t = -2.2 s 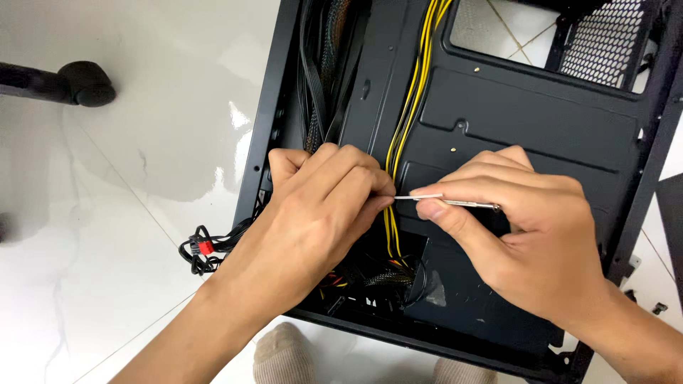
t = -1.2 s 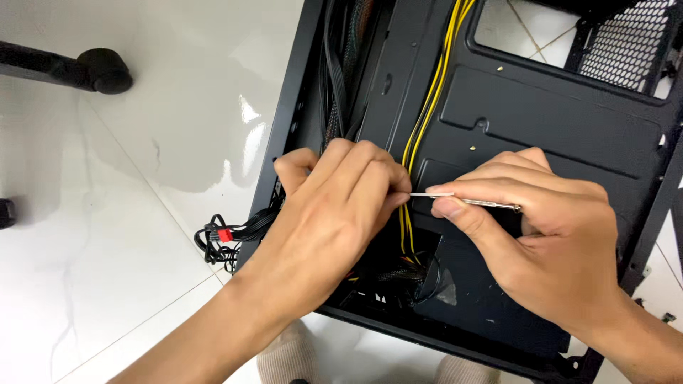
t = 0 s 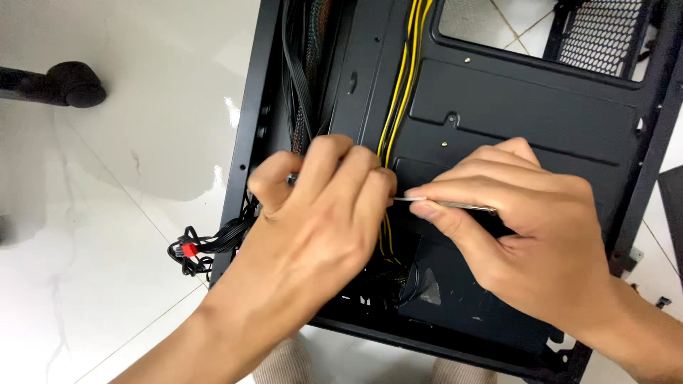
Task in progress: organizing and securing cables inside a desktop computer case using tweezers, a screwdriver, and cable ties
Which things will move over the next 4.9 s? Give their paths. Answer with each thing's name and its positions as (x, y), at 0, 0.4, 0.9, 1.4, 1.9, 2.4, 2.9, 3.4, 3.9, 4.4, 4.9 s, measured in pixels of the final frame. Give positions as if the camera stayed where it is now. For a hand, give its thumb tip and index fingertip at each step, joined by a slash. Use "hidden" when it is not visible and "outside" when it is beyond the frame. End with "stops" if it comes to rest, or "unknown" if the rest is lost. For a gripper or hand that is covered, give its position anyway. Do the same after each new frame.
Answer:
thin silver precision screwdriver: (444, 203) (441, 205) (444, 206) (430, 207) (442, 210) (432, 205) (441, 210) (429, 205) (437, 208) (441, 200) (437, 188)
left hand: (351, 190)/(364, 203) (370, 192)/(364, 202) (333, 182)/(355, 208) (360, 194)/(356, 204) (344, 181)/(354, 207) (367, 198)/(362, 206) (351, 186)/(366, 192) (364, 192)/(357, 202) (353, 188)/(359, 200) (362, 188)/(366, 193) (364, 192)/(367, 197)
right hand: (416, 200)/(411, 203) (413, 202)/(403, 201) (416, 204)/(411, 203) (400, 204)/(396, 208) (410, 208)/(410, 208) (402, 203)/(399, 207) (410, 206)/(408, 208) (401, 200)/(397, 208) (404, 202)/(400, 206) (408, 195)/(407, 205) (409, 190)/(408, 195)

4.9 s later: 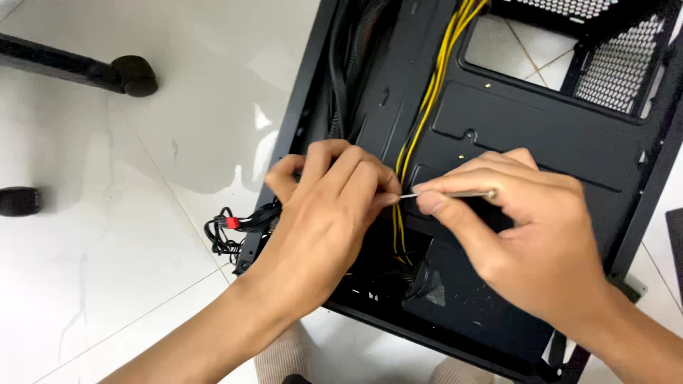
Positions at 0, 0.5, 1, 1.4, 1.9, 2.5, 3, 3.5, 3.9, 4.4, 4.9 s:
thin silver precision screwdriver: (448, 194) (466, 201) (452, 201) (455, 195) (459, 188) (464, 180) (444, 176) (434, 180) (397, 174) (389, 172) (395, 170)
white cable tie: hidden (394, 196) (396, 196) (397, 196) (398, 189) (403, 185) (395, 192) (395, 192) (380, 178) (381, 179) (391, 186)
left hand: (382, 192)/(385, 197) (396, 205)/(396, 187) (406, 210)/(394, 196) (400, 213)/(387, 193) (389, 195)/(381, 190) (394, 192)/(392, 188) (389, 192)/(387, 190) (389, 191)/(383, 190) (385, 189)/(377, 192) (393, 192)/(385, 189) (393, 187)/(384, 191)
right hand: (423, 194)/(422, 198) (456, 200)/(445, 198) (445, 195)/(430, 174) (410, 196)/(420, 191) (400, 207)/(405, 155) (435, 185)/(430, 177) (422, 174)/(425, 177) (404, 181)/(412, 187) (378, 186)/(420, 194) (375, 194)/(400, 184) (404, 199)/(402, 190)

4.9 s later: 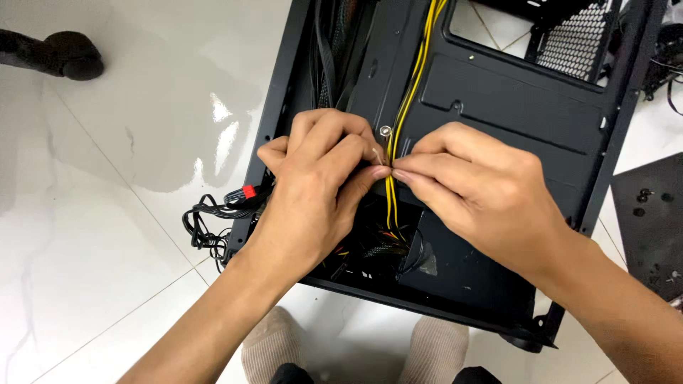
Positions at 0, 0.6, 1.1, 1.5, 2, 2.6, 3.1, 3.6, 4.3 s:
thin silver precision screwdriver: (387, 146) (388, 151) (386, 143) (388, 147) (383, 146) (380, 147) (377, 143) stops
right hand: (398, 176)/(395, 167) (396, 168)/(405, 166) (399, 169)/(395, 164) (399, 171)/(412, 170) (397, 176)/(398, 168) (394, 174)/(415, 181) (396, 175)/(394, 164) (408, 161)/(414, 185) (400, 171)/(401, 169)

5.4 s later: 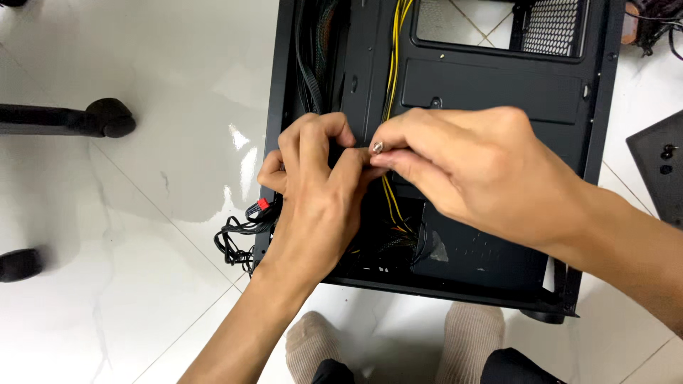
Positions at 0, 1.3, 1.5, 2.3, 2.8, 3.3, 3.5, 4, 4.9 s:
thin silver precision screwdriver: (375, 151) (368, 148) (367, 146) (368, 143) (373, 143) (379, 167) (410, 176) (486, 214) (578, 216)
white cable tie: hidden (382, 166) (384, 163) (388, 163) (415, 170) (630, 145) (614, 151) hidden hidden
left hand: (376, 162)/(368, 157) (375, 160)/(373, 162) (374, 159)/(372, 160) (376, 157)/(375, 159) (403, 171)/(395, 172) (416, 195)/(410, 205) (443, 200)/(438, 210) (511, 248)/(490, 259) (583, 246)/(553, 240)
right hand: (380, 157)/(384, 151) (393, 169)/(408, 171) (393, 169)/(393, 159) (394, 166)/(403, 165) (423, 183)/(431, 184) (644, 144)/(632, 142) (639, 152)/(632, 145) (610, 161)/(604, 159) (615, 193)/(578, 200)

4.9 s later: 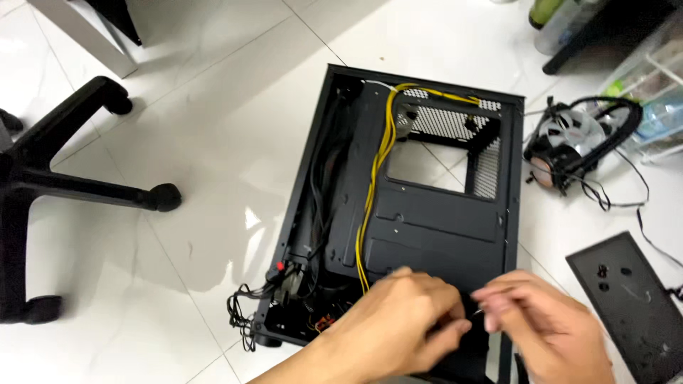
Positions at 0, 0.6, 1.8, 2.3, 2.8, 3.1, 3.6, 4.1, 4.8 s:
thin silver precision screwdriver: (480, 309) hidden (430, 52) (483, 69) (495, 47) (418, 43) (382, 57) (375, 62) (376, 72)
white cable tie: (379, 83) (379, 83) hidden (388, 81) (385, 79) (406, 83) (399, 93) stops
left hand: (465, 325)/(451, 321) (374, 195)/(378, 172) (391, 86)/(387, 91) (397, 95)/(388, 73) (397, 102)/(375, 69) (401, 107)/(397, 75) (410, 116)/(396, 88) stops
right hand: (499, 294)/(481, 297) (531, 181)/(502, 185) (428, 58)/(418, 60) (472, 64)/(463, 58) (484, 44)/(472, 52) (410, 52)/(409, 43) (377, 70)/(376, 67) (374, 75)/(374, 74) (380, 81)/(383, 83)

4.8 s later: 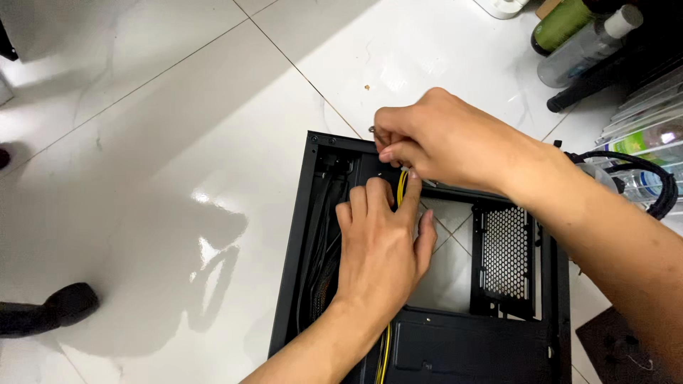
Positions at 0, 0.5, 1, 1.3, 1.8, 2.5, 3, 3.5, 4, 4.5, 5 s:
thin silver precision screwdriver: (381, 141) (408, 139) (387, 125) hidden hidden hidden hidden hidden hidden hidden hidden
white cable tie: (422, 179) (414, 173) (406, 166) (398, 162) (400, 163) (405, 167) (406, 167) (408, 166) (403, 164) (396, 159) (391, 148)
left hand: (429, 216)/(415, 173) (416, 206)/(409, 172) (394, 158)/(393, 154) (391, 169)/(401, 140) (395, 163)/(396, 158) (402, 163)/(401, 166) (387, 144)/(387, 170) (397, 157)/(395, 164) (388, 159)/(417, 149) (379, 174)/(417, 133) (378, 176)/(419, 113)
right hand: (387, 155)/(392, 158) (400, 155)/(403, 154) (396, 138)/(396, 147) (387, 144)/(402, 149) (411, 158)/(402, 149) (409, 173)/(409, 163) (419, 167)/(420, 164) (413, 169)/(412, 163) (414, 171)/(413, 163) (398, 175)/(400, 155) (401, 162)/(403, 159)

